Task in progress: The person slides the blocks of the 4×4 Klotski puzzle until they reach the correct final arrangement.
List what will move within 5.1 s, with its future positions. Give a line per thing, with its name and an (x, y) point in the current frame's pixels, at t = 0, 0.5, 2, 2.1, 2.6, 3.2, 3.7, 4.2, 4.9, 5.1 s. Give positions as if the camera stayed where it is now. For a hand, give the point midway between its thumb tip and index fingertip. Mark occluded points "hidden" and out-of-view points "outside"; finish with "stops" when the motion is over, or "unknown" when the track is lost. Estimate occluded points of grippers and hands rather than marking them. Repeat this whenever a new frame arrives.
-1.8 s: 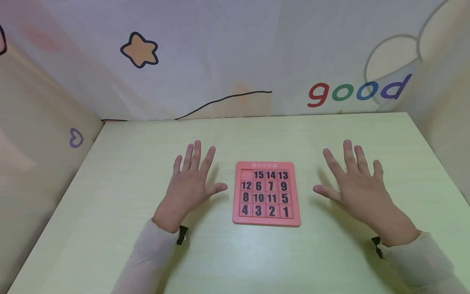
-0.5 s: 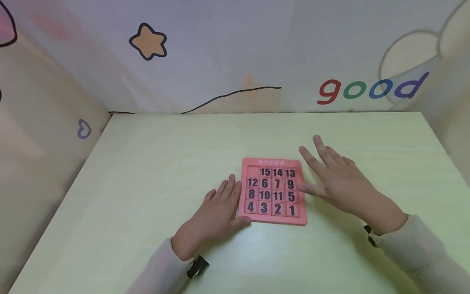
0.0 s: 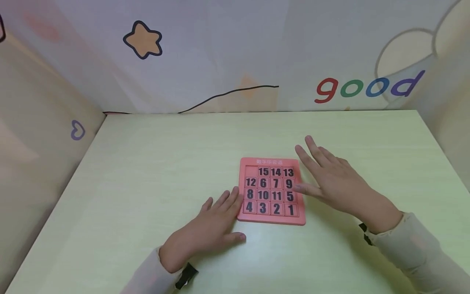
pink tile number 12: (251, 183) (251, 183) (251, 175) stops
pink tile number 8: (250, 194) (250, 194) (250, 194) (250, 194) (250, 194) (251, 194) (251, 185) stops
right hand: (294, 166) (278, 168) (261, 182) (262, 180) (262, 183) (262, 200) (261, 197) (261, 191) (260, 195) (257, 207)

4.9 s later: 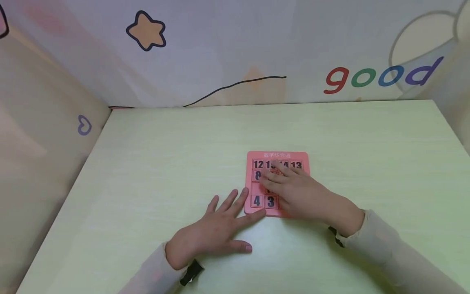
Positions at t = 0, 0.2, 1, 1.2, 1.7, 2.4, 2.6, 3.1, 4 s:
pink tile number 4: (257, 201) (257, 201) (257, 189) stops
pink tile number 3: (270, 202) hidden hidden hidden hidden (261, 201) (256, 200) stops
right hand: (267, 189) (265, 200) (263, 196) (265, 194) (274, 200) (273, 208) (268, 208) (274, 204) (288, 210)

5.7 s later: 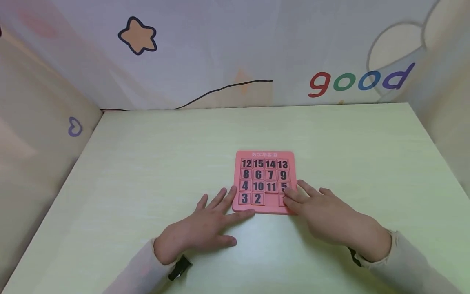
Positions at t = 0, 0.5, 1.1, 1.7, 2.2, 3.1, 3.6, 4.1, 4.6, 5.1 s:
pink tile number 1: (284, 200) (284, 200) (271, 200) stops
pink tile number 5: (284, 187) (284, 187) (284, 187) (284, 187) (285, 191) (285, 200) stops
pink tile number 9: (283, 176) (283, 176) (283, 176) (283, 176) (283, 176) (283, 176) (283, 176) (284, 187) stops
right hand: (294, 203) (292, 209) (277, 209) (289, 193) (288, 199) (286, 189) (286, 187) (287, 196) (288, 196) (286, 173)

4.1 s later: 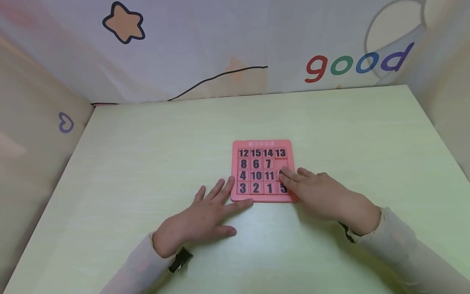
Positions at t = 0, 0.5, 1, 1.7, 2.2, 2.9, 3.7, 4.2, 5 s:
pink tile number 13: (281, 153) (281, 153) (280, 153) (281, 157) (282, 165) (281, 164) (281, 164) (281, 164) hidden
pink tile number 14: (268, 153) (268, 153) (268, 153) (268, 153) (268, 153) (268, 153) (280, 153) hidden hidden
pink tile number 15: (256, 153) (256, 153) (256, 153) (256, 153) (256, 153) (256, 153) (256, 153) (256, 153) (266, 153)
right hand: (286, 184) (286, 184) (284, 161) (285, 166) (287, 173) (276, 160) (284, 159) (277, 156) (268, 160)

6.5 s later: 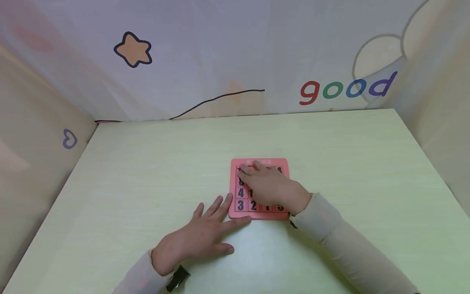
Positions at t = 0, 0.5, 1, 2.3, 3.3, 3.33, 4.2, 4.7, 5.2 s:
pink tile number 12: (242, 171) (247, 171) (253, 171) stops
pink tile number 8: (242, 182) (242, 182) (242, 182) (241, 182) (242, 174) stops
right hand: (246, 179) (252, 180) (257, 178) (246, 188) (244, 185) (244, 184) (244, 179) (245, 182) (246, 200)

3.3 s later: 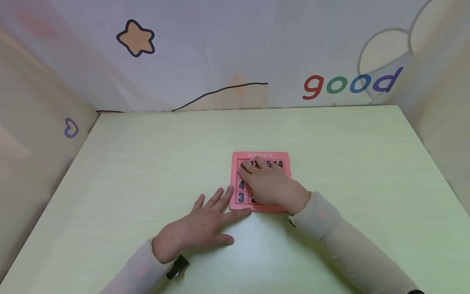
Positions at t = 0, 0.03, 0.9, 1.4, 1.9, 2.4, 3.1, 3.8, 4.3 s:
pink tile number 4: (242, 185) (242, 185) (242, 185) (242, 185) (242, 186) (242, 185) (242, 174) stops
pink tile number 3: (241, 198) (241, 198) (241, 198) (241, 198) (241, 198) (241, 198) (241, 198) (242, 198) (242, 185)
right hand: (245, 178) (245, 177) (245, 172) (246, 175) (247, 192) (248, 193) (248, 183) (252, 201) (250, 192)

